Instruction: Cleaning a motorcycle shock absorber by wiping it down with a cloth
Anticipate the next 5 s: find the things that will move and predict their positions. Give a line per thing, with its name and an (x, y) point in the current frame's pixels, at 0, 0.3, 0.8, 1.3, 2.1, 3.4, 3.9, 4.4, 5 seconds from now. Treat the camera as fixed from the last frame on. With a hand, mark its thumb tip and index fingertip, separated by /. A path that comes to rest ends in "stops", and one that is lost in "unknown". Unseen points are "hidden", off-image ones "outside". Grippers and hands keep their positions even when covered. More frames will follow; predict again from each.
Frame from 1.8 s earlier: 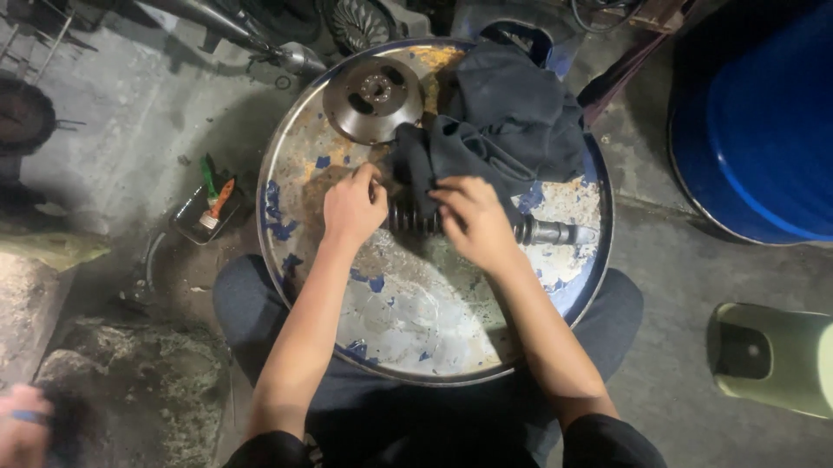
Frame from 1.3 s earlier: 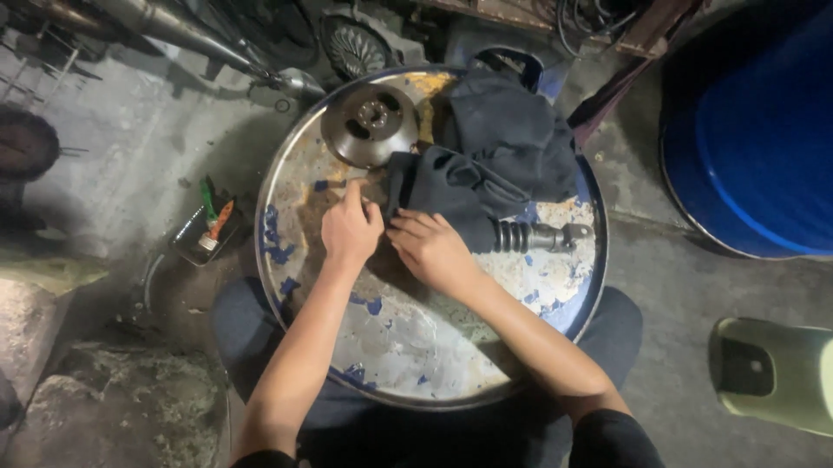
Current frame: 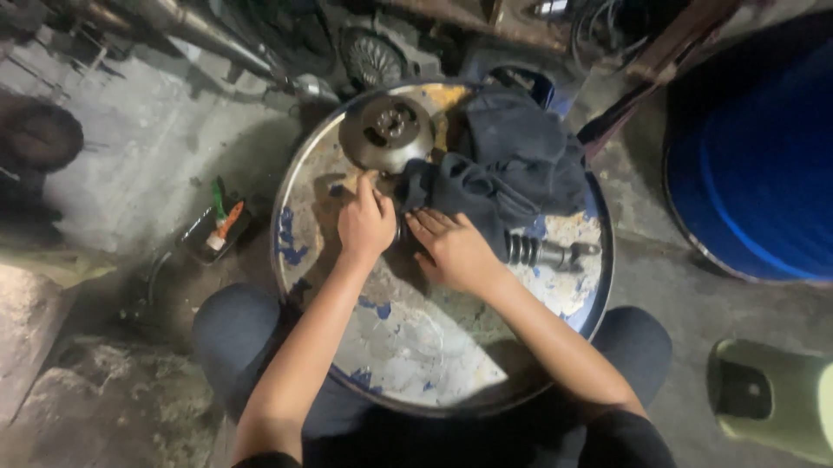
left hand: (379, 195)/(376, 177) (381, 188)/(375, 166) (386, 222)/(390, 209) (379, 239)/(381, 225) (390, 237)/(390, 207) (390, 236)/(391, 206) (391, 234)/(391, 207) (389, 235)/(389, 209) (385, 227)/(384, 211)
right hand: (417, 258)/(410, 221) (421, 269)/(407, 237) (426, 258)/(410, 222) (421, 276)/(401, 237) (420, 272)/(403, 235) (420, 289)/(403, 231) (409, 276)/(404, 213) (416, 270)/(402, 214) (415, 277)/(403, 231)

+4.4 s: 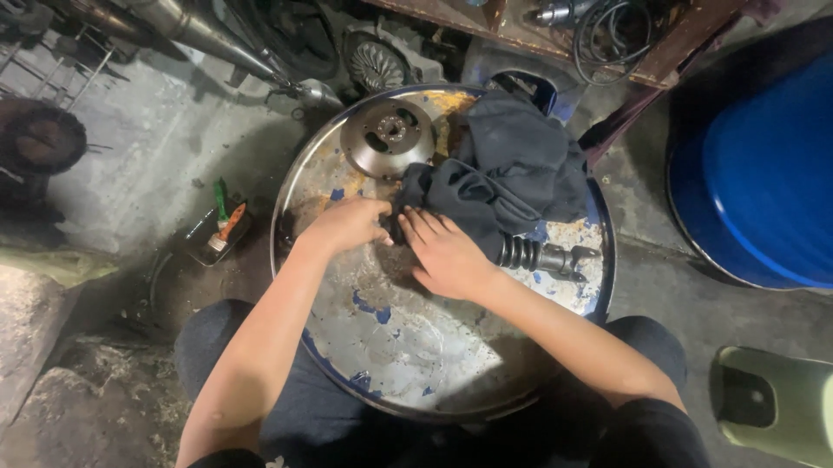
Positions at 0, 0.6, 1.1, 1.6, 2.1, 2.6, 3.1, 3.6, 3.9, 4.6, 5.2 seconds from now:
right hand: (417, 275)/(403, 219) (415, 282)/(404, 236) (422, 282)/(407, 225) (419, 264)/(407, 211) (416, 284)/(407, 229) (415, 277)/(406, 220) (418, 271)/(406, 216) (418, 287)/(408, 234) (415, 273)/(403, 219) (415, 290)/(406, 234) (427, 257)/(413, 231)

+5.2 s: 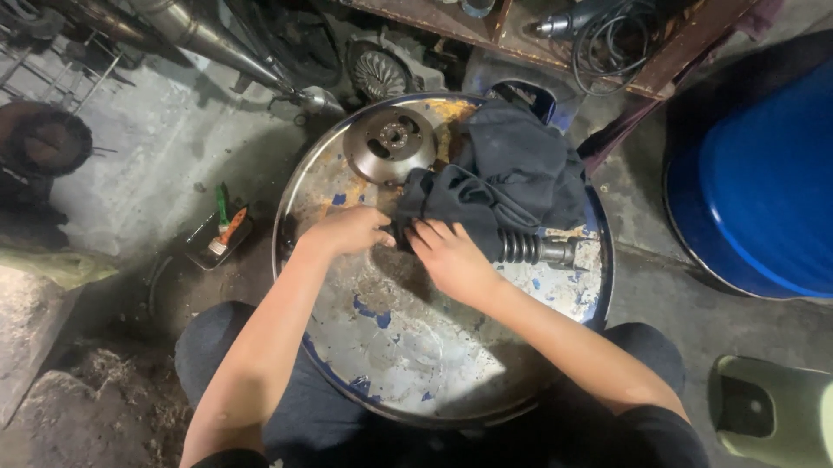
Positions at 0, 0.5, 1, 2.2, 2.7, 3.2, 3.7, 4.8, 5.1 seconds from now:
left hand: (397, 249)/(389, 229) (389, 238)/(387, 220) (397, 244)/(397, 213) (393, 254)/(398, 232) (400, 247)/(399, 221) stops
right hand: (427, 263)/(413, 237) (421, 254)/(414, 246) (417, 259)/(411, 226) (429, 262)/(416, 233) (423, 260)/(417, 227) (422, 273)/(418, 243) (424, 285)/(418, 235) stops

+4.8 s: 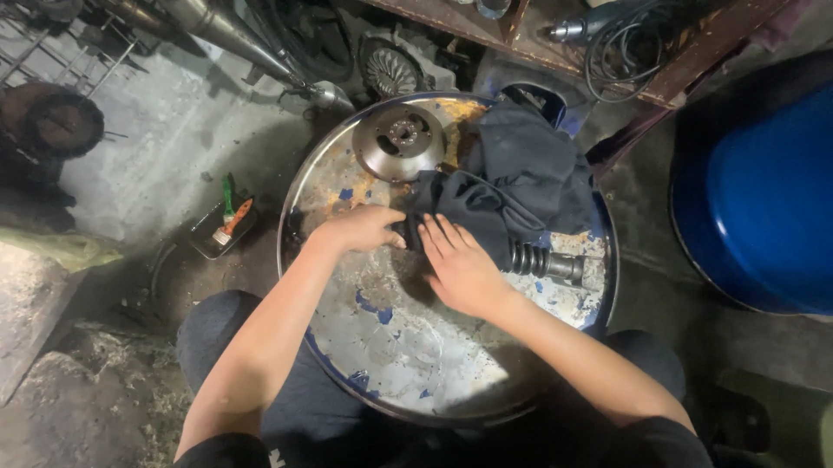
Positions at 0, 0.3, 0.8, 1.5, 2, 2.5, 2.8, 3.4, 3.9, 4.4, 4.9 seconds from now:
right hand: (428, 280)/(423, 229) (427, 281)/(423, 227) (426, 278)/(422, 225) (432, 287)/(422, 237) (437, 298)/(427, 245) (429, 271)/(422, 220) (439, 294)/(425, 241) (428, 280)/(422, 227) (431, 288)/(422, 234) (431, 288)/(423, 234) (423, 267)/(422, 219)

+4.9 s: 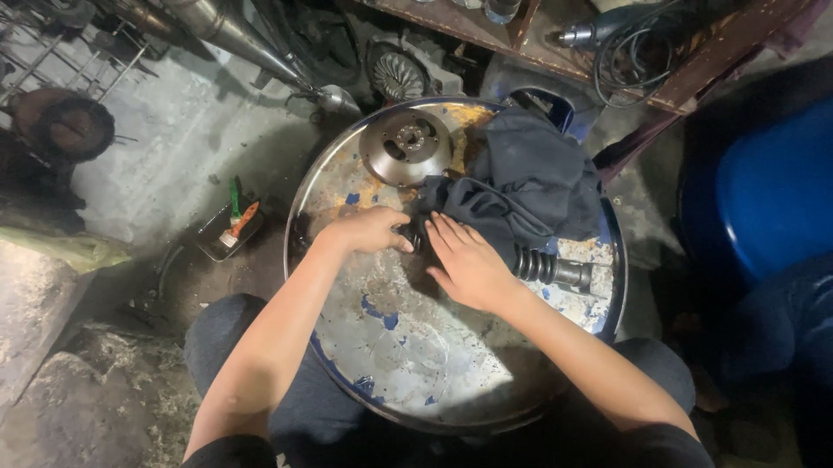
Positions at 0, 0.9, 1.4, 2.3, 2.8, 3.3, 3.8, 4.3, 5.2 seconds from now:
right hand: (430, 274)/(429, 225) (435, 277)/(433, 229) (437, 290)/(431, 244) (441, 309)/(436, 255) (436, 277)/(431, 230) (444, 316)/(436, 252) (432, 279)/(430, 229) (446, 315)/(434, 252) (450, 305)/(439, 251)

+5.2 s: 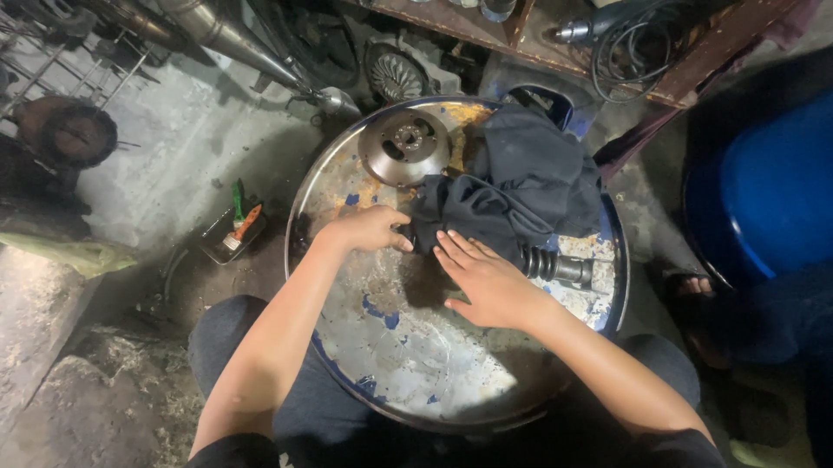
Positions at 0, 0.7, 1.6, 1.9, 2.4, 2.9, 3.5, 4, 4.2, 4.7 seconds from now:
right hand: (449, 304)/(437, 250) (444, 289)/(432, 238) (442, 292)/(429, 246) (453, 295)/(440, 251) (437, 294)/(427, 243) (444, 292)/(435, 245) (442, 281)/(435, 234) (443, 279)/(438, 231) (439, 295)/(437, 237) (435, 290)/(428, 235)

